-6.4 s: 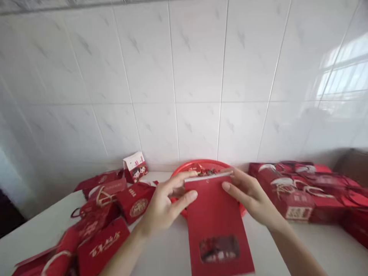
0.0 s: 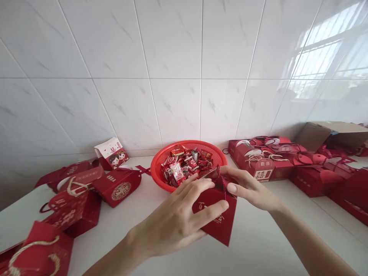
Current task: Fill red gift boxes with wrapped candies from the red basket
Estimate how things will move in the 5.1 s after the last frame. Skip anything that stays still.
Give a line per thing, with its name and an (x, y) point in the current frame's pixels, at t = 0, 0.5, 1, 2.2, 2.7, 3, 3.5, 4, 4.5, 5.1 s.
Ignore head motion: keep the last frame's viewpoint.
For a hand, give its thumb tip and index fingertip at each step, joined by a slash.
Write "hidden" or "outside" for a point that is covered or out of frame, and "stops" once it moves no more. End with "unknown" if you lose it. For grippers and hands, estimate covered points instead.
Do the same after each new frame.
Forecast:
small red gift box with red cord handles: (217, 210) (221, 212) (211, 210) (211, 243) (206, 235) (202, 237) (203, 229) stops
left hand: (206, 223)/(226, 207) (204, 258)/(213, 180) (205, 202)/(208, 178) (195, 263)/(213, 202) (188, 245)/(207, 223) (183, 244)/(201, 221) (186, 190)/(196, 171) (191, 174)/(193, 162) (196, 166)/(195, 161) (189, 160)/(196, 153)
right hand: (225, 187)/(214, 180) (234, 197)/(231, 203) (228, 227)/(231, 250) (223, 227)/(218, 213) (225, 241)/(213, 210) (220, 239)/(211, 215) (201, 160)/(200, 161) (196, 163)/(196, 163) (194, 160)/(198, 161) (198, 156)/(201, 159)

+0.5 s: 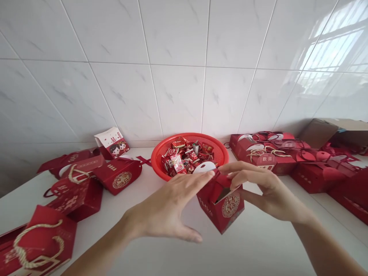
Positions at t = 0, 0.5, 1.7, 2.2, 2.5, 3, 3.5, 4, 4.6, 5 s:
small red gift box with red cord handles: (221, 201) (211, 198) (209, 228) (204, 222) (200, 223) (201, 215) stops
left hand: (202, 242)/(214, 170) (205, 191)/(209, 168) (193, 246)/(212, 191) (186, 230)/(205, 210) (182, 229)/(200, 209) (186, 179)/(197, 162) (191, 164)/(193, 153) (197, 156)/(196, 151) (189, 150)/(197, 143) (189, 146)/(193, 143)
right hand: (235, 187)/(232, 194) (227, 216)/(229, 237) (222, 215)/(217, 201) (223, 228)/(212, 199) (218, 226)/(210, 203) (202, 150)/(201, 151) (196, 153)/(197, 153) (195, 149)/(199, 151) (199, 146)/(202, 149) (203, 142)/(202, 143)

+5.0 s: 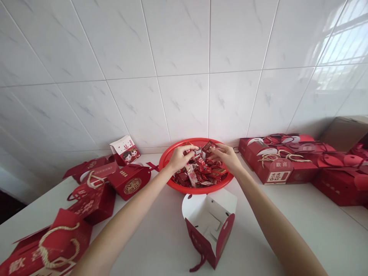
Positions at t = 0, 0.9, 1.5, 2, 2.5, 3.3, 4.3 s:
handful of wrapped candies: (210, 149) (206, 157) (208, 157) (207, 156) (212, 155) (207, 156) (209, 157)
left hand: (195, 154)/(200, 150) (201, 159)/(205, 152) (198, 166)/(209, 159) (198, 189)/(212, 187) (201, 158)/(203, 159) (198, 157)/(202, 158) (202, 155)/(204, 151)
right hand: (209, 150)/(209, 150) (203, 162)/(203, 157) (205, 157)/(207, 154) (210, 156)/(209, 155) (211, 151)/(213, 150) (208, 158)/(209, 153) (205, 160)/(206, 159)

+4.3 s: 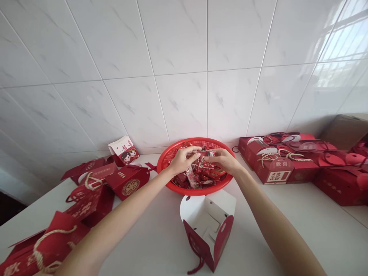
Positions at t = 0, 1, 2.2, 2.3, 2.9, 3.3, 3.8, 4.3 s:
handful of wrapped candies: (207, 156) (221, 150) (220, 154) (220, 156) (220, 155) (219, 155) (219, 157) (218, 154)
left hand: (200, 155)/(202, 150) (200, 163)/(205, 153) (202, 149)/(202, 146) (203, 149)/(202, 146) (194, 164)/(198, 162) (197, 173)/(201, 166) (196, 172)/(204, 164) (201, 166)/(207, 157)
right hand: (203, 159)/(204, 158) (222, 143)/(224, 143) (215, 146)/(217, 145) stops

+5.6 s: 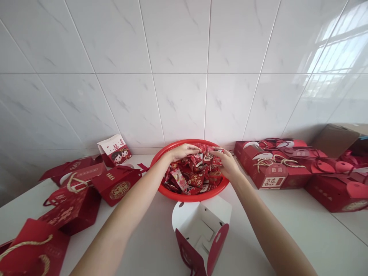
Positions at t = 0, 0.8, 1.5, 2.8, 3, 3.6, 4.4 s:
handful of wrapped candies: (213, 158) (212, 156) (211, 154) (210, 152) (210, 152) (216, 150) (217, 151)
left hand: (204, 153)/(203, 152) (204, 154)/(206, 149) (204, 151)/(201, 157) (212, 150)/(211, 151) (209, 146)/(209, 151) (205, 179)/(209, 173) (196, 182)/(201, 173)
right hand: (209, 150)/(212, 148) (208, 151)/(211, 150) (214, 147)/(218, 149) (212, 146)/(215, 146) (211, 147)/(213, 145) (217, 144)/(219, 143) (217, 144)/(218, 144)

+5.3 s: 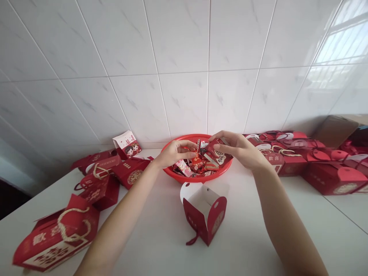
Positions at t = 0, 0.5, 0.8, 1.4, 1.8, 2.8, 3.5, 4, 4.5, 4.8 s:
small red gift box with red cord handles: (204, 212) (205, 214) (205, 215) (205, 219) (199, 227) (201, 222) (204, 219) (199, 211) (199, 211) (202, 211)
handful of wrapped candies: (214, 152) (210, 179) (201, 215) (201, 215) (201, 215) hidden hidden hidden hidden hidden
left hand: (198, 155)/(197, 150) (192, 207)/(193, 191) (187, 214)/(190, 190) (185, 224)/(191, 198) unknown
right hand: (213, 146)/(210, 143) (202, 182)/(199, 183) (198, 184)/(190, 181) (213, 182)/(209, 173) (210, 210)/(208, 199) (211, 217)/(213, 207) (213, 206)/(209, 195) (212, 213)/(207, 206) (218, 213)/(214, 208) (220, 195)/(214, 187)

